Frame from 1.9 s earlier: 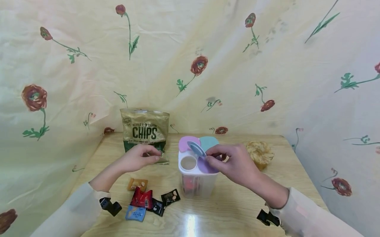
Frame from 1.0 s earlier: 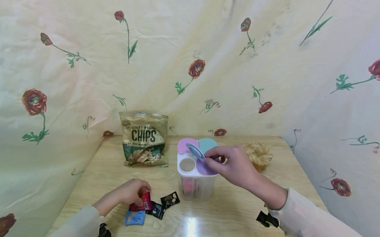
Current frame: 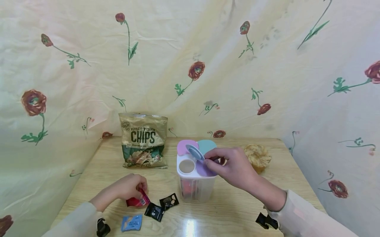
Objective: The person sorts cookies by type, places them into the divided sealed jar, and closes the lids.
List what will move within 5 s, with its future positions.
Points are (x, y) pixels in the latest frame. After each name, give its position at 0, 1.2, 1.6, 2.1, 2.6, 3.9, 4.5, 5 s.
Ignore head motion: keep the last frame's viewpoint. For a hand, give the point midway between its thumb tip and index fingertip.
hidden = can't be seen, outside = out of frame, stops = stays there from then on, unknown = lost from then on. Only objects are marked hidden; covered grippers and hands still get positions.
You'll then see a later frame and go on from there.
red cookie packet: (138, 199) (162, 149) (174, 153) (181, 162) (184, 162) (185, 161) (186, 164) (187, 169)
left hand: (149, 195) (163, 148) (177, 153) (188, 160) (192, 161) (194, 161) (193, 166) (198, 176)

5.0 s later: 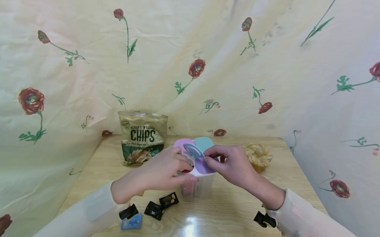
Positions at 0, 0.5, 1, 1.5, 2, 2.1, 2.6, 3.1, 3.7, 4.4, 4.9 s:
left hand: (198, 176) (188, 142) (195, 146) (194, 149) (190, 155) (188, 157) (185, 163) (186, 153) (188, 154) (186, 149) (180, 141)
right hand: (210, 159) (208, 161) (209, 163) (210, 164) (212, 165) (212, 165) (212, 165) (212, 165) (212, 167) (216, 164) (231, 169)

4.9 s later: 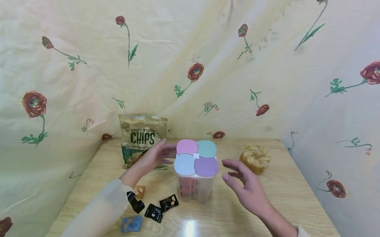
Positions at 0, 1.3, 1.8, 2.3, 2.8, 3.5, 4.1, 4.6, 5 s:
left hand: (180, 143) (182, 148) (178, 154) (178, 164) (181, 173) (182, 164) (191, 160) stops
right hand: (230, 169) (221, 181) (223, 174) (229, 158) (227, 150) (225, 152) (222, 165) (224, 161) (223, 152)

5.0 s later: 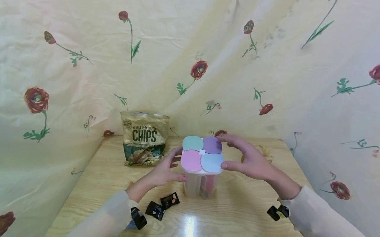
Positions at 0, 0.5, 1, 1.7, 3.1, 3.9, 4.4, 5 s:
left hand: (193, 160) (192, 160) (183, 155) (193, 163) (194, 165) (195, 160) (201, 153) (205, 147)
right hand: (226, 152) (214, 157) stops

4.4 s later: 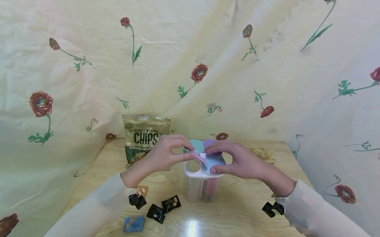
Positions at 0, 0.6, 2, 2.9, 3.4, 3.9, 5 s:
orange cookie packet: (142, 191) (142, 191) (142, 191) (139, 193) (139, 192) (140, 188) (158, 161)
left hand: (201, 155) (205, 149) (151, 168) (140, 188) (139, 190) (142, 185) (162, 156)

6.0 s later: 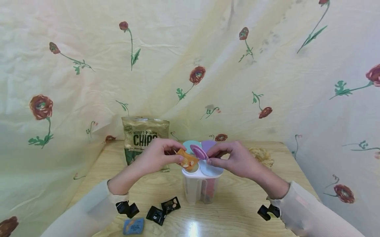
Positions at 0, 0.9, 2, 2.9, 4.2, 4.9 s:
left hand: (191, 155) (197, 160) (200, 164) (180, 161) (182, 197) (182, 199)

